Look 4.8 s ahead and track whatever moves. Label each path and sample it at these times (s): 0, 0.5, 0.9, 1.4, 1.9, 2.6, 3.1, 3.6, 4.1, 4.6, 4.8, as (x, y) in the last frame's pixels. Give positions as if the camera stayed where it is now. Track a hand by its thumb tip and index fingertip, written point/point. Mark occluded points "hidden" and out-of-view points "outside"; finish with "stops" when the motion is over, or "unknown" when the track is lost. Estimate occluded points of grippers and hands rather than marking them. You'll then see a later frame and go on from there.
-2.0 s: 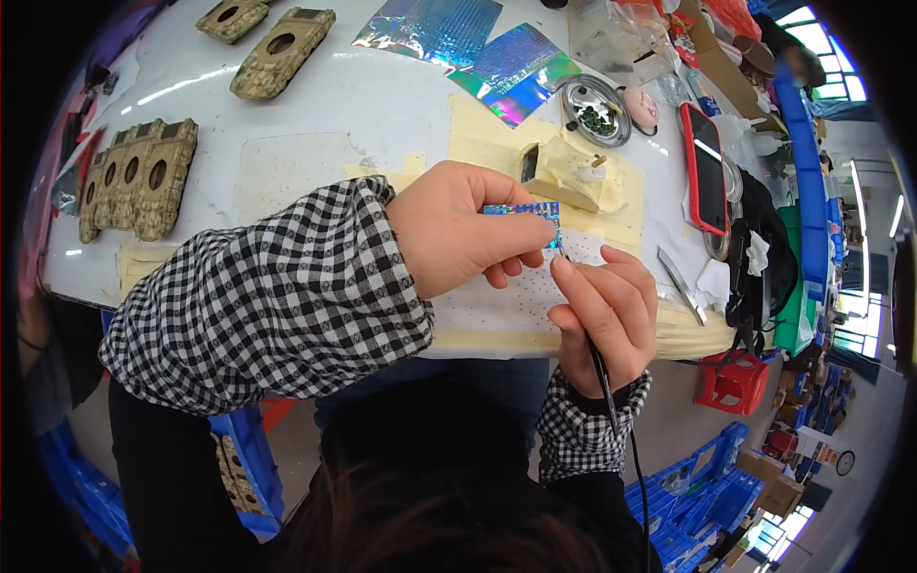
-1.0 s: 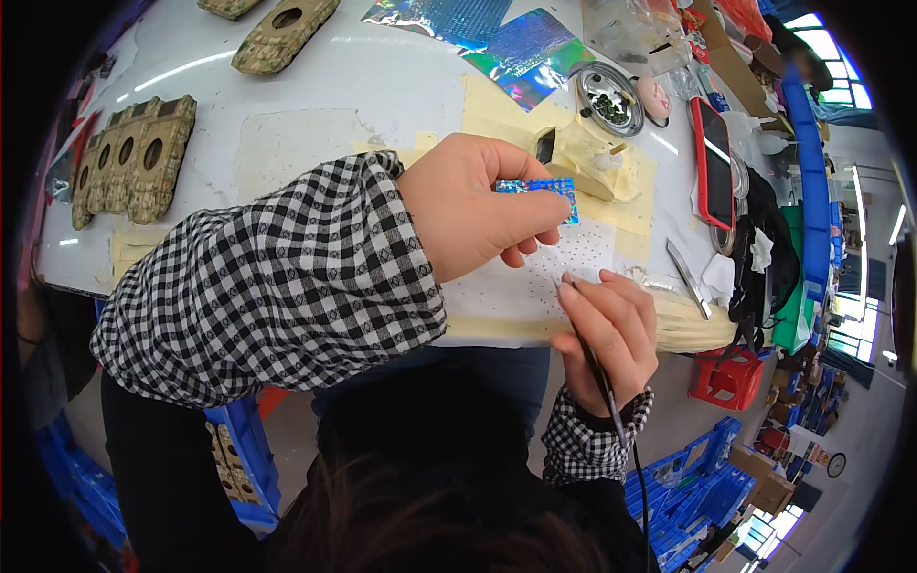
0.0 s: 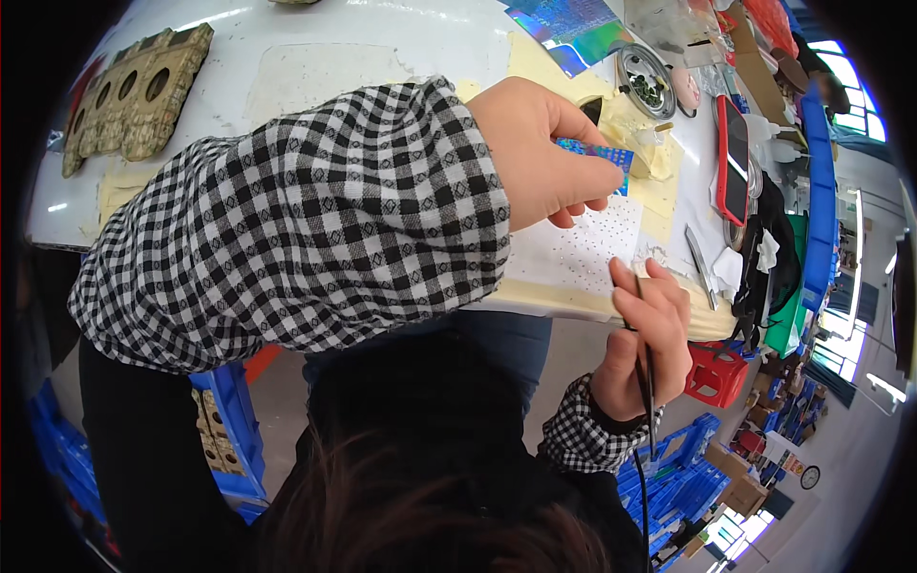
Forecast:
small blue holographic sticker sheet: (602, 159) (597, 166) (593, 165) (598, 171) (593, 174) (588, 172) (596, 170) (590, 169) (598, 172) (595, 170) (591, 168)
black tweezers: (645, 358) (653, 299) (655, 297) (663, 304) (661, 304) (648, 305) (659, 306) (649, 303) (663, 306) (659, 311) (647, 317)
left hand: (631, 182)/(601, 181) (621, 189)/(598, 190) (616, 190)/(598, 191) (626, 195)/(604, 199) (619, 192)/(599, 196) (616, 197)/(595, 198) (625, 195)/(606, 201) (619, 191)/(599, 196) (627, 192)/(607, 201) (619, 191)/(603, 198) (617, 191)/(598, 196)
right hand: (602, 319)/(615, 289) (620, 249)/(632, 222) (619, 245)/(629, 222) (625, 269)/(635, 225) (616, 269)/(633, 227) (608, 253)/(624, 224) (617, 273)/(631, 229) (608, 253)/(623, 224) (623, 275)/(633, 227) (619, 310)/(644, 236) (609, 280)/(646, 238)

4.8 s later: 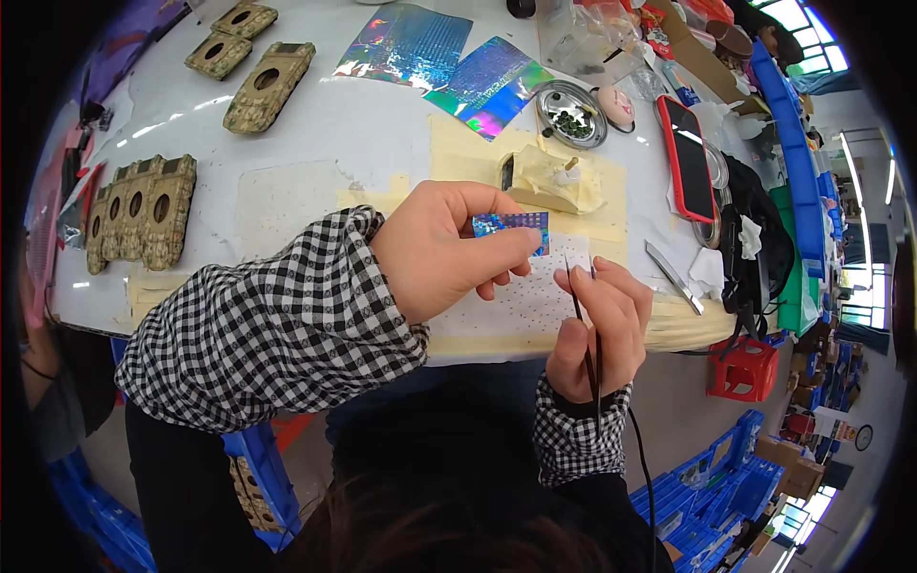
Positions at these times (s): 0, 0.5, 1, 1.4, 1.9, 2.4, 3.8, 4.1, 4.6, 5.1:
black tweezers: (592, 347) (583, 345) (584, 344) (570, 345) (571, 341) (555, 378) (539, 395) (544, 397) (565, 405) (618, 334)
left hand: (539, 240)/(529, 248) (539, 248)/(529, 255) (538, 251)/(527, 256) (538, 244)/(530, 255) (539, 243)/(528, 253) (534, 232)/(524, 247) (550, 229)/(537, 238) (550, 225)/(538, 232) (551, 228)/(540, 235) (538, 240)/(532, 247)
right hand: (551, 321)/(575, 275) (546, 309)/(571, 294) (546, 302)/(568, 291) (533, 307)/(547, 295) (531, 309)/(542, 297) (517, 349)/(523, 338) (484, 416)/(513, 346) (489, 421)/(518, 349) (542, 471)/(545, 342) (541, 316)/(576, 279)

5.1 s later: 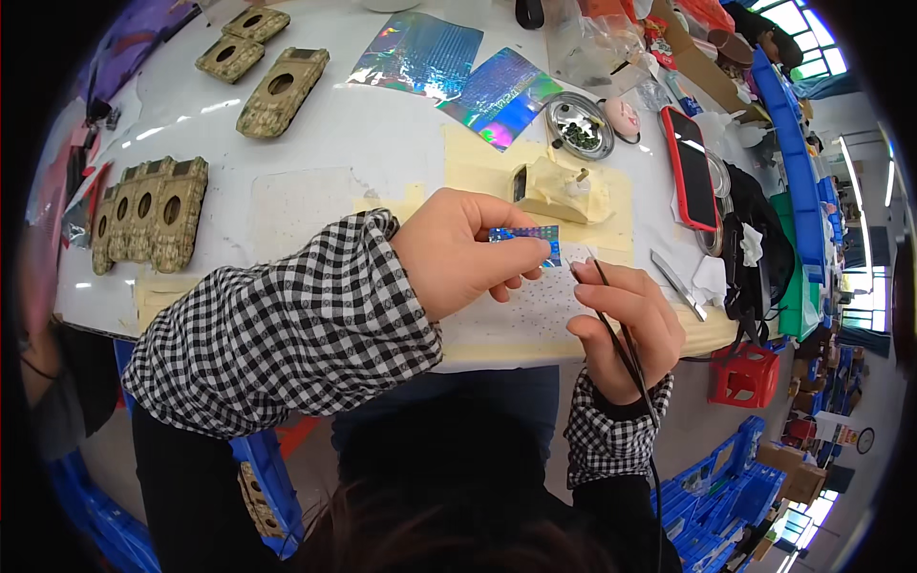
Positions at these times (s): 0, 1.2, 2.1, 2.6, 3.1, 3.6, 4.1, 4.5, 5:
black tweezers: (625, 340) (596, 338) (599, 334) (600, 333) (601, 331) (607, 331) (619, 334) (610, 330) (607, 337)
right hand: (551, 323)/(584, 287) (535, 310)/(560, 288) (541, 367)/(564, 287) unknown

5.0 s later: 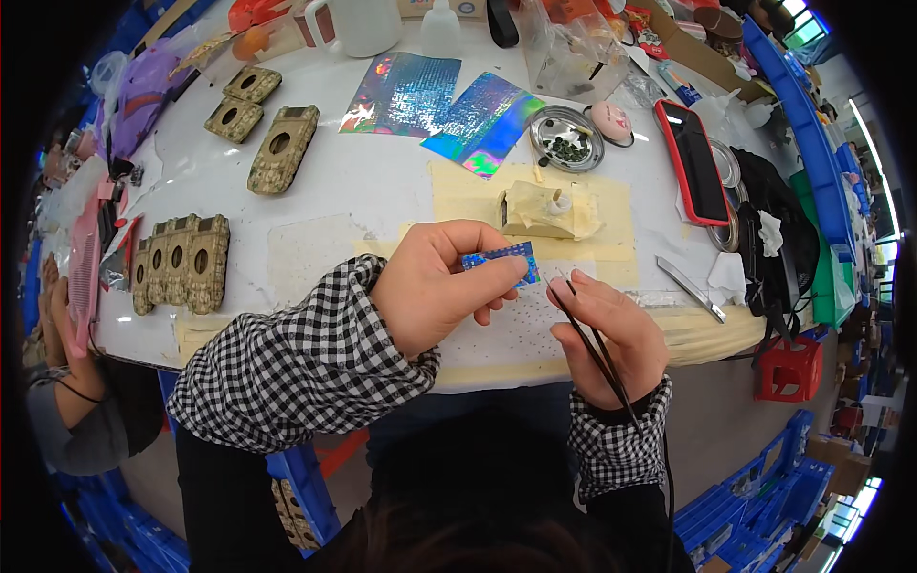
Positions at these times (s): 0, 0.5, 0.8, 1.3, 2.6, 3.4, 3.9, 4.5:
small blue holographic sticker sheet: (503, 258) (502, 258) (501, 260) (502, 257) (501, 257) (518, 271) stops
black tweezers: (600, 354) (593, 361) (591, 358) (587, 362) (606, 391) (615, 371) (599, 357) (598, 357)
left hand: (524, 262)/(518, 275) (522, 262)/(515, 276) (523, 268)/(516, 277) (525, 261)/(520, 277) (523, 261)/(514, 275) (536, 280)/(534, 282) stops
right hand: (549, 325)/(574, 296) (537, 326)/(548, 296) (537, 324)/(546, 295) (536, 324)/(542, 298) (582, 352)/(585, 339) (573, 341)/(580, 326) (554, 326)/(561, 311) (557, 323)/(563, 309)

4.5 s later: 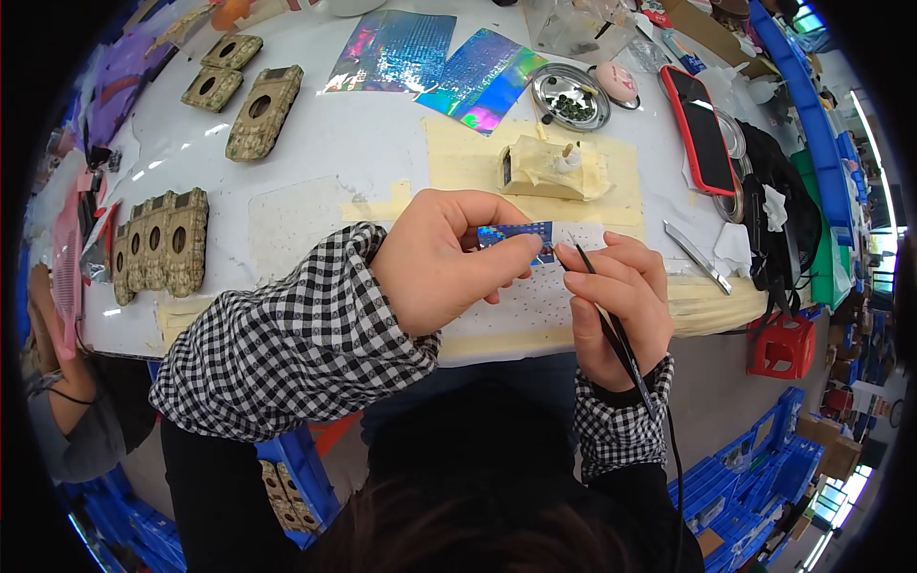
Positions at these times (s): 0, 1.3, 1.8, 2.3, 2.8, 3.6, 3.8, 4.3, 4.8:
small blue holographic sticker sheet: (517, 235) (520, 236) (519, 235) (518, 236) (515, 234) (503, 203) (502, 200) (519, 216) (512, 218)
black tweezers: (610, 327) (612, 343) (610, 342) (607, 343) (612, 342) (582, 319) (586, 320) (629, 313) (609, 313)
left hand: (538, 247)/(530, 251) (542, 244)/(538, 254) (540, 241)/(536, 255) (541, 245)/(534, 255) (539, 240)/(532, 254) (529, 206)/(525, 223) (527, 202)/(523, 217) (540, 222)/(538, 224) (533, 219)/(531, 227)
right hand: (565, 290)/(573, 274) (551, 328)/(559, 267) (550, 325)/(557, 269) (545, 326)/(551, 271) (555, 332)/(563, 274) (555, 285)/(546, 253) (564, 284)/(552, 264) (571, 276)/(582, 250) (555, 271)/(563, 251)

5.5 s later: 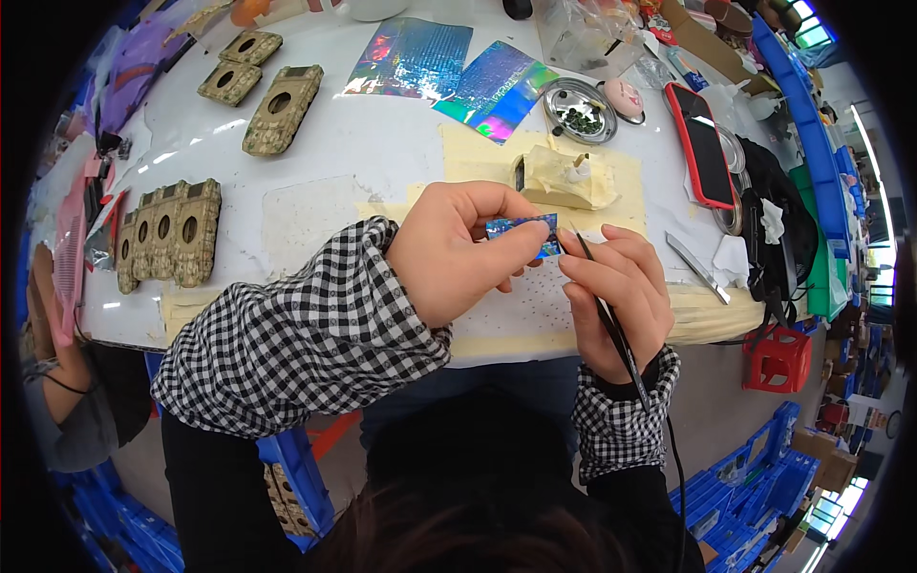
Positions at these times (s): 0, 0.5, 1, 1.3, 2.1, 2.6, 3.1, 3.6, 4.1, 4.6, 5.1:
small blue holographic sticker sheet: (523, 228) (534, 232) (516, 226) (514, 230) (514, 230) (513, 230) (499, 201) (496, 190) (517, 218) (517, 223) (518, 225)
black tweezers: (608, 317) (640, 312) (610, 333) (600, 331) (603, 331) (605, 330) (587, 312) (570, 315) (624, 310) (616, 310) (610, 312)
left hand: (546, 230)/(542, 241) (554, 232)/(554, 246) (541, 230)/(535, 239) (539, 234)/(530, 242) (539, 235)/(531, 242) (538, 235)/(530, 242) (527, 202)/(520, 213) (521, 193)/(514, 201) (543, 218)/(539, 219) (538, 218)/(538, 226) (539, 220)/(539, 229)
right hand: (559, 279)/(567, 259) (579, 290)/(589, 255) (550, 309)/(569, 259) (541, 308)/(553, 263) unknown

